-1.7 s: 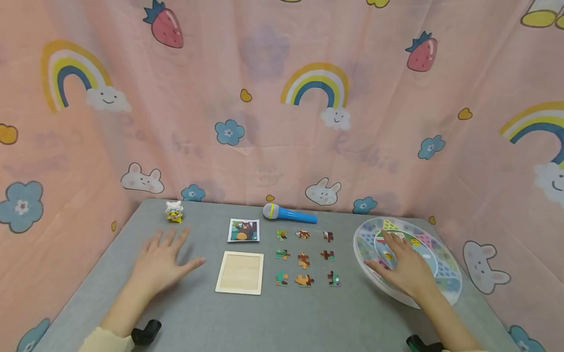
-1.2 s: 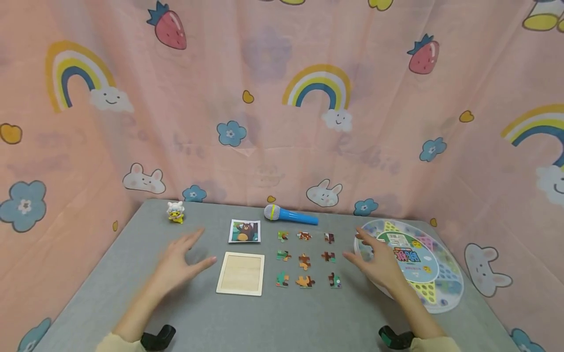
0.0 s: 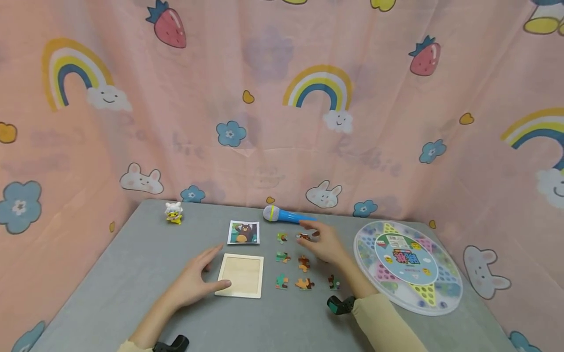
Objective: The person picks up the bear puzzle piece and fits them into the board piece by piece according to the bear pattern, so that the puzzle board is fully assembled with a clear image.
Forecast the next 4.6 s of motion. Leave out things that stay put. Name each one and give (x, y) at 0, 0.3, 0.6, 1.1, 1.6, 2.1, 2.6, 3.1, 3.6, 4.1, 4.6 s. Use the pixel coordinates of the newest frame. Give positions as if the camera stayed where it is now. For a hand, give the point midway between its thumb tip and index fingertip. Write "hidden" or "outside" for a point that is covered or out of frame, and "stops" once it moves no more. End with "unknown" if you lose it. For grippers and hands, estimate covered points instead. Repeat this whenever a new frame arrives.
light green and brown corner puzzle piece: (282, 238) (282, 238) (282, 238) (282, 238) (281, 237) (281, 237) (282, 234) (285, 231) (286, 233) (279, 236) (265, 240)
left hand: (237, 260) (239, 268) (239, 273) stops
right hand: (306, 229) (300, 229) (292, 232) (294, 235) (292, 237) (292, 235) (292, 233) (294, 231) (295, 232) (288, 234) (275, 239)

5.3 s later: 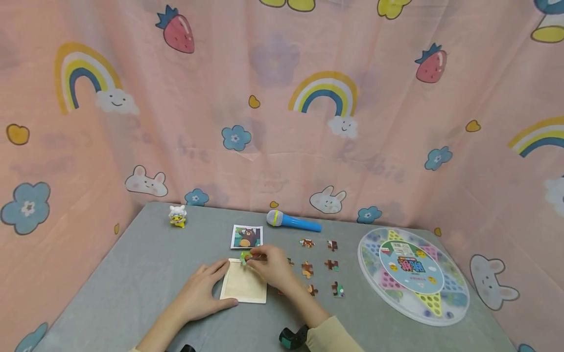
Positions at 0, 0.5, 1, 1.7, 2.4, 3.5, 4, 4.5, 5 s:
light green and brown corner puzzle piece: (246, 257) (237, 266) stops
right hand: (256, 257) (248, 266) (246, 267) (246, 266) (247, 266) (292, 245) (309, 240) (316, 240) (317, 243)

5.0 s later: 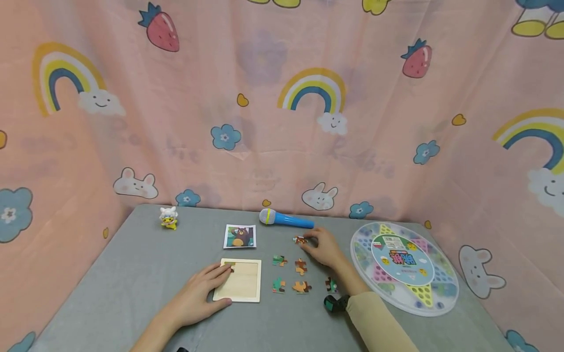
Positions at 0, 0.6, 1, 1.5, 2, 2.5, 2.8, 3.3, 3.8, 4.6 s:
brown and white bear face puzzle piece: (300, 240) (300, 240) (300, 239) (301, 236) (298, 231) (287, 236) (276, 242) (260, 251) (244, 264) (239, 268)
right hand: (310, 240) (310, 240) (310, 239) (311, 236) (308, 232) (297, 237) (287, 243) (270, 252) (254, 264) (252, 267)

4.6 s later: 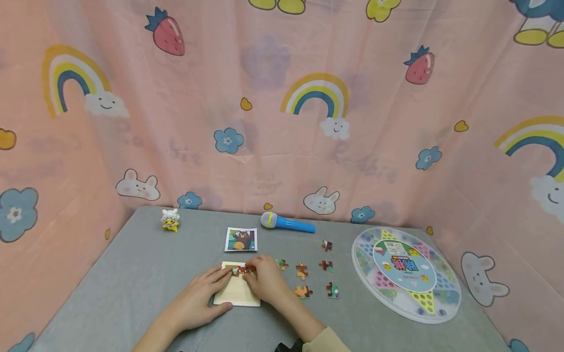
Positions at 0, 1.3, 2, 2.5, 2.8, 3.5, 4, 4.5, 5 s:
right hand: (253, 270) (264, 262) (324, 239) (340, 238) (339, 244) (339, 244) (338, 245) (339, 245) (336, 240)

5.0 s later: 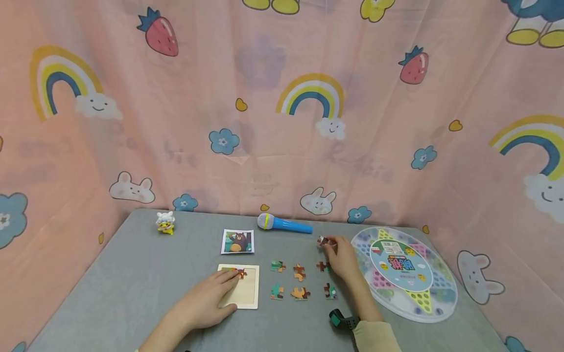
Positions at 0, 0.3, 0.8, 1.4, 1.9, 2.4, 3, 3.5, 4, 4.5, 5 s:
dark brown corner puzzle piece: (323, 242) (307, 237) (260, 265) (251, 272) stops
right hand: (333, 240) (316, 238) (270, 263) (260, 271) (260, 272) (260, 273) (259, 272) (265, 266) (298, 251) (294, 260) (290, 265)

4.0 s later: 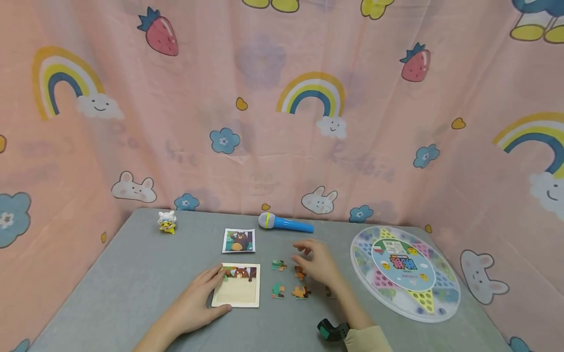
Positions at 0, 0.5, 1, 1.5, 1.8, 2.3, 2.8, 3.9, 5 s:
teal green and brown edge puzzle piece: (279, 265) (279, 265) (279, 265) (279, 265) (279, 266) (279, 265) (281, 262) (278, 252) (238, 266)
right hand: (299, 250) (295, 259) (291, 264) (289, 264) (289, 264) (289, 265) (291, 262) (288, 253) (249, 266)

